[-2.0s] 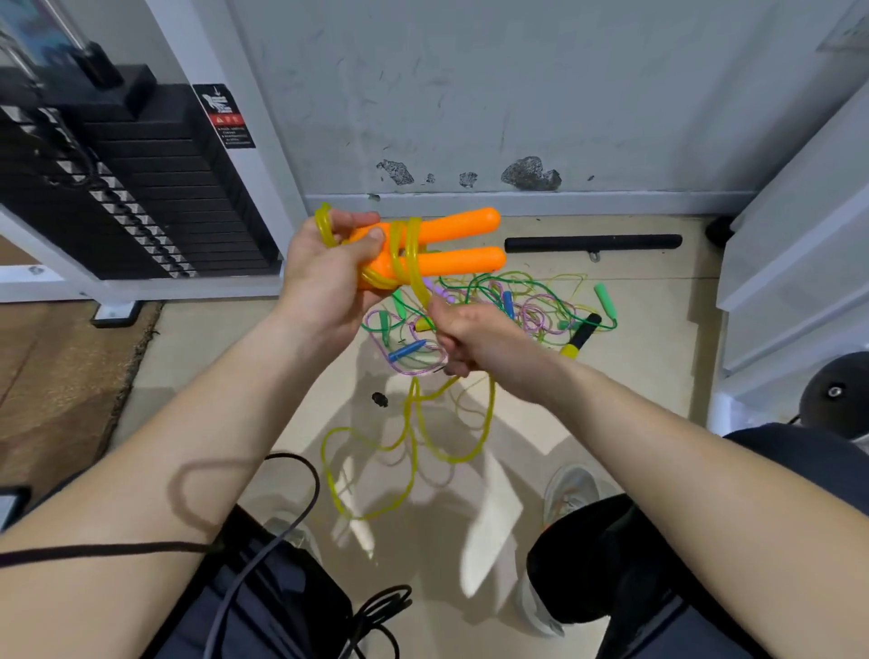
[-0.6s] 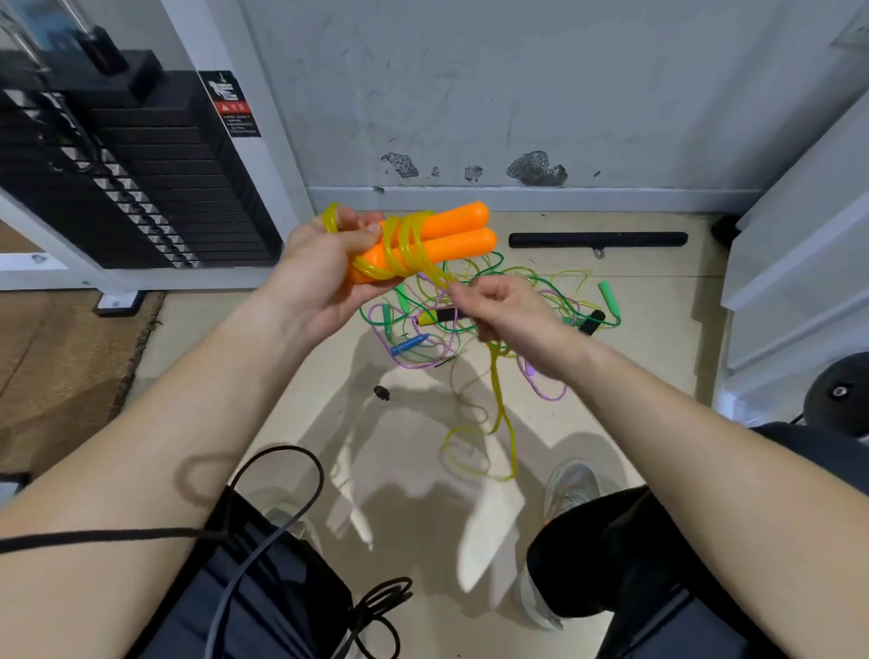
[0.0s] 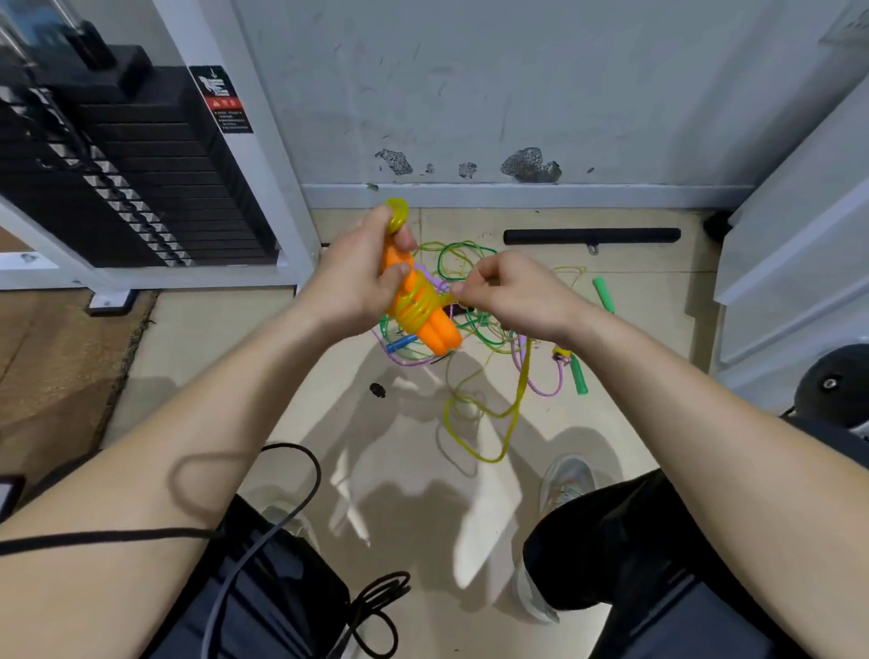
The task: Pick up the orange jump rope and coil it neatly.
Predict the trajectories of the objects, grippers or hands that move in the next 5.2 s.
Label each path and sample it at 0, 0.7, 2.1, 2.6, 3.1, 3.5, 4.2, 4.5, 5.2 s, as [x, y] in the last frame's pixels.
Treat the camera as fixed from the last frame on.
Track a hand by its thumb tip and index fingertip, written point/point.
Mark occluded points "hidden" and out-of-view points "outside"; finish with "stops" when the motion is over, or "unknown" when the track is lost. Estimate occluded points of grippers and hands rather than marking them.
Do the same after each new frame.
orange-handled jump rope with yellow cord: [418, 302] [417, 241] [409, 236] [406, 248] [406, 292] [431, 299] [420, 270] stops
left hand: [400, 261]/[403, 242] [377, 226]/[363, 212] [367, 238]/[345, 225] [382, 250]/[370, 230] [383, 269]/[375, 250] [394, 259]/[386, 243] [371, 248]/[363, 238] [377, 255]/[366, 244] [380, 256]/[369, 244]
right hand: [450, 291]/[476, 307] [439, 283]/[440, 322] [453, 257]/[457, 295] [458, 272]/[468, 304] [475, 324]/[466, 309] [487, 320]/[496, 325] [478, 254]/[484, 255] [482, 263]/[490, 256] [483, 271]/[483, 272]

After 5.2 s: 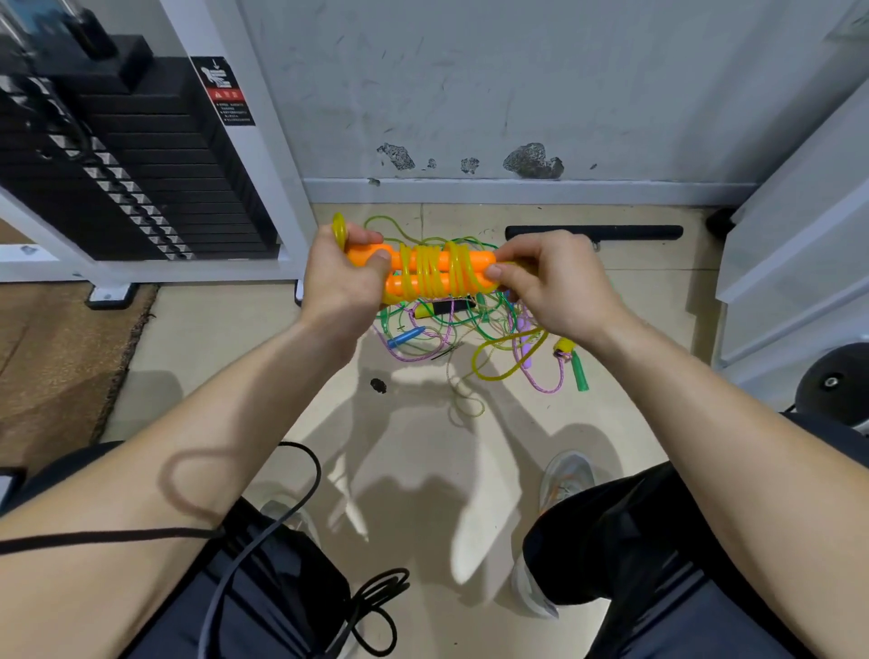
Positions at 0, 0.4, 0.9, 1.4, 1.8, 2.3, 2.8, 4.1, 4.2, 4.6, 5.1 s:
orange-handled jump rope with yellow cord: [426, 270] [411, 259] [432, 286] [433, 281] [432, 267] [437, 263] [430, 250] [423, 220] [422, 214] [420, 218] [406, 226]
left hand: [383, 250]/[373, 238] [377, 268]/[363, 249] [415, 284]/[410, 261] [392, 248]/[379, 234] [385, 240]/[376, 225] [437, 231]/[387, 242] [457, 245]/[383, 247] [442, 208]/[369, 218] [439, 204]/[368, 212] [441, 207]/[368, 208] [433, 227]/[360, 205]
right hand: [486, 266]/[487, 267] [473, 255]/[477, 237] [487, 294]/[488, 276] [511, 292]/[493, 265] [479, 279]/[484, 244] [480, 258]/[480, 225] [483, 242]/[490, 210] [461, 230]/[471, 211] [464, 226]/[477, 211] [466, 228]/[465, 225] [448, 251]/[444, 244]

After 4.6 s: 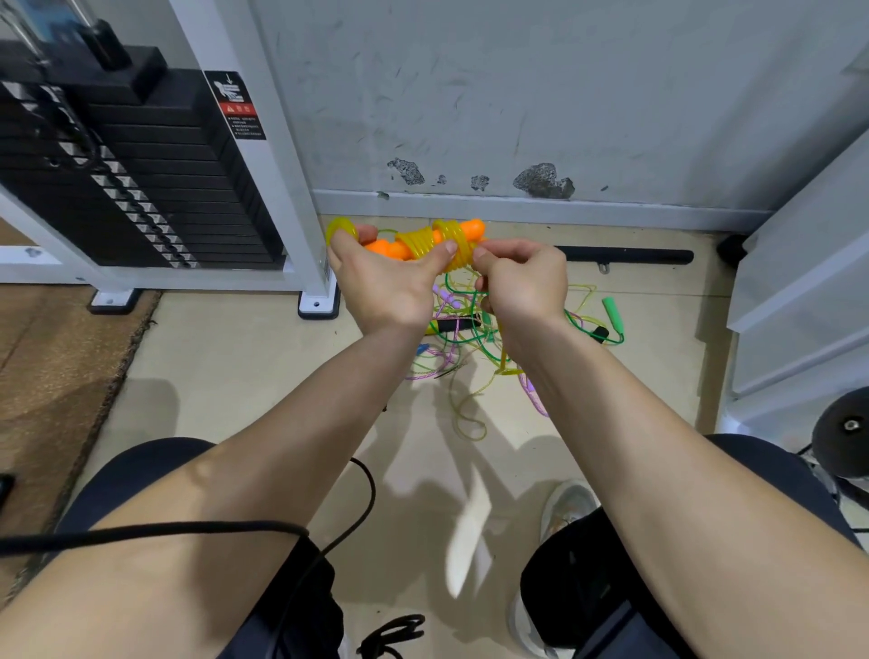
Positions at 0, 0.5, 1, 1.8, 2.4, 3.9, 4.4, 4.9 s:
orange-handled jump rope with yellow cord: [430, 243] [416, 251] [424, 285] [469, 387] [495, 387] [475, 352] [463, 352] [458, 366]
left hand: [453, 234]/[377, 232] [444, 254]/[369, 228] [458, 302]/[407, 251] [459, 395]/[454, 346] [475, 354]/[474, 313] [409, 275]/[436, 273] [392, 266]/[433, 273] [405, 291]/[428, 273]
right hand: [478, 255]/[476, 252] [457, 278]/[453, 270] [440, 329]/[435, 344] [420, 309]/[438, 316] [470, 182]/[434, 248] [446, 263]/[460, 282] [430, 253]/[412, 262] [436, 255]/[432, 262]

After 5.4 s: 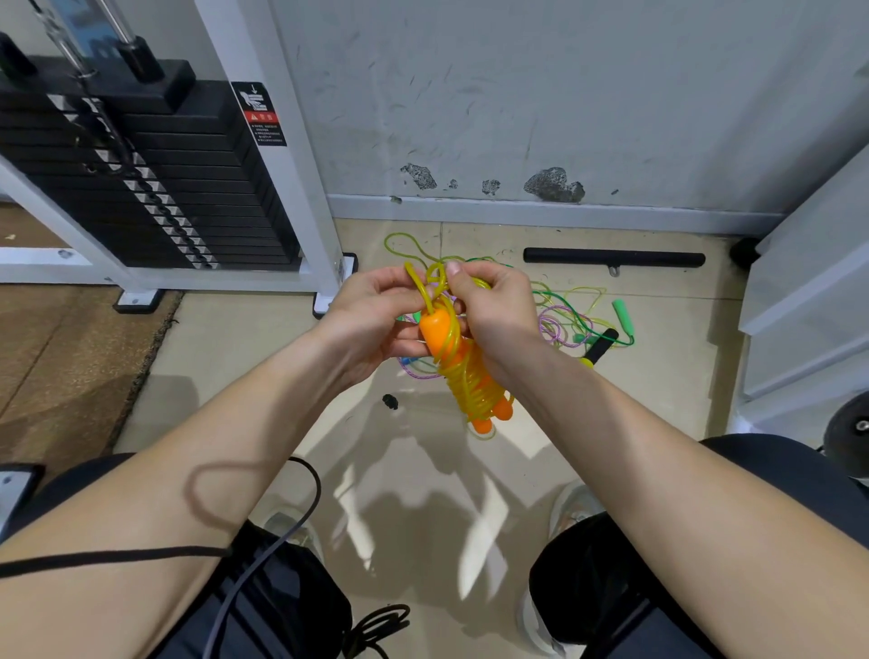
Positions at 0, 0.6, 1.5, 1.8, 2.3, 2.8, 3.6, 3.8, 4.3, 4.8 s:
orange-handled jump rope with yellow cord: [462, 364] [431, 352] [437, 344] [413, 358] [431, 360] [455, 398] [476, 307] [470, 295] [466, 164] outside
left hand: [440, 298]/[437, 289] [426, 288]/[411, 265] [394, 261]/[423, 239] [397, 267]/[421, 248] [437, 278]/[447, 286] [472, 328]/[468, 349] [473, 167]/[472, 162] [471, 132]/[468, 128] outside unknown
right hand: [441, 260]/[438, 273] [448, 268]/[445, 280] [418, 288]/[432, 316] [401, 313]/[435, 319] [434, 276]/[433, 288] [465, 237]/[469, 248] [464, 175]/[471, 177] [475, 151]/[481, 146] outside unknown

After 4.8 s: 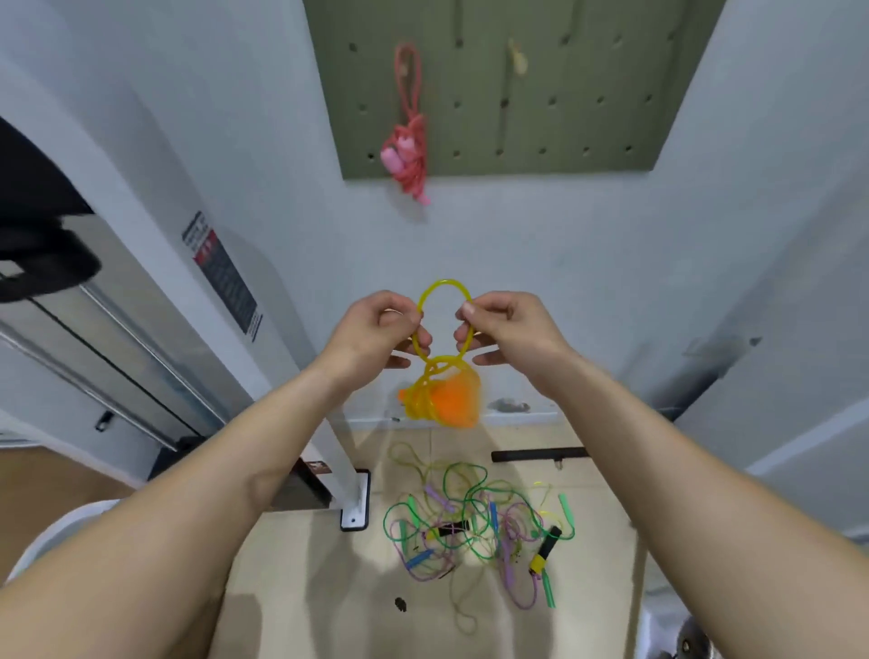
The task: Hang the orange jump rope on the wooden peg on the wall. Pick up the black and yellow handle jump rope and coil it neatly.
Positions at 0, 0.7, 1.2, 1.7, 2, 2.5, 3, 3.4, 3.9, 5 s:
orange-handled jump rope with yellow cord: [443, 391] [475, 242] [489, 195] [494, 187] [498, 173] [498, 173] hidden hidden hidden hidden
black and yellow handled jump rope with pink cord: [489, 537] [489, 537] [489, 537] [489, 537] [489, 537] [489, 537] [489, 537] [489, 537] [489, 537] [440, 555]
left hand: [418, 314]/[419, 317] [460, 70]/[459, 52] [518, 40]/[522, 53] [511, 77]/[508, 96] [457, 188]/[445, 170] [417, 400]/[412, 387] [418, 529]/[409, 505] [426, 595]/[420, 570] [427, 574]/[425, 563] [433, 552]/[425, 553]
right hand: [463, 306]/[458, 320] [548, 74]/[553, 48] [538, 36]/[531, 62] [522, 108]/[518, 120] [521, 182]/[526, 172] [474, 394]/[478, 373] [471, 531]/[477, 499] [475, 591]/[481, 563] [468, 578]/[471, 564] [469, 548]/[471, 525]

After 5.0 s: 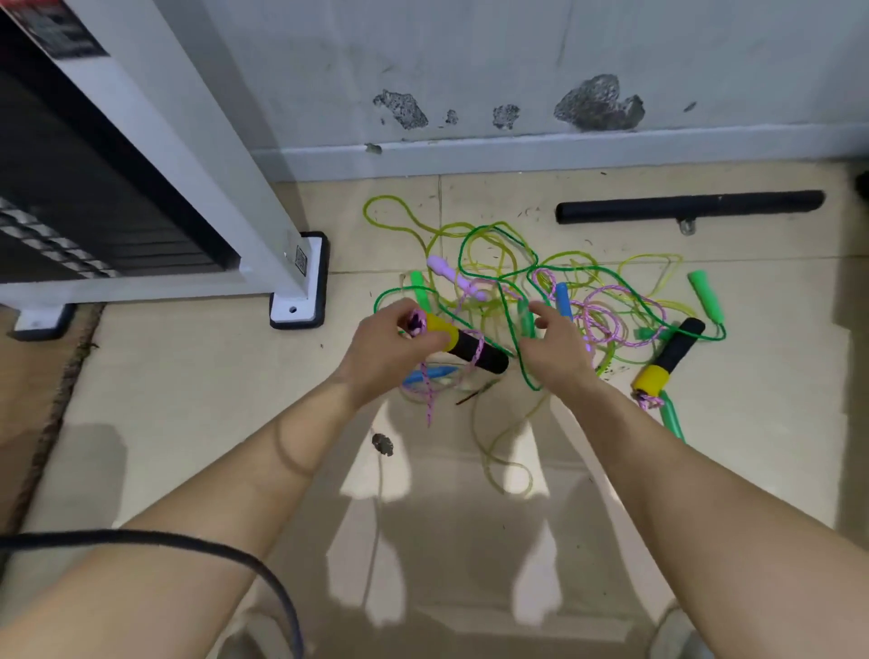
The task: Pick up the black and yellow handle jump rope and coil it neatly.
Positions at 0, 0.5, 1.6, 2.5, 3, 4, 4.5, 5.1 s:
black and yellow handled jump rope with pink cord: [462, 342] outside outside outside hidden outside [61, 186] outside
left hand: [445, 337]/[423, 340] outside [539, 497]/[552, 523] [612, 497]/[595, 544] unknown
right hand: [526, 342]/[529, 303] [529, 312]/[417, 230] [450, 455]/[543, 415] unknown

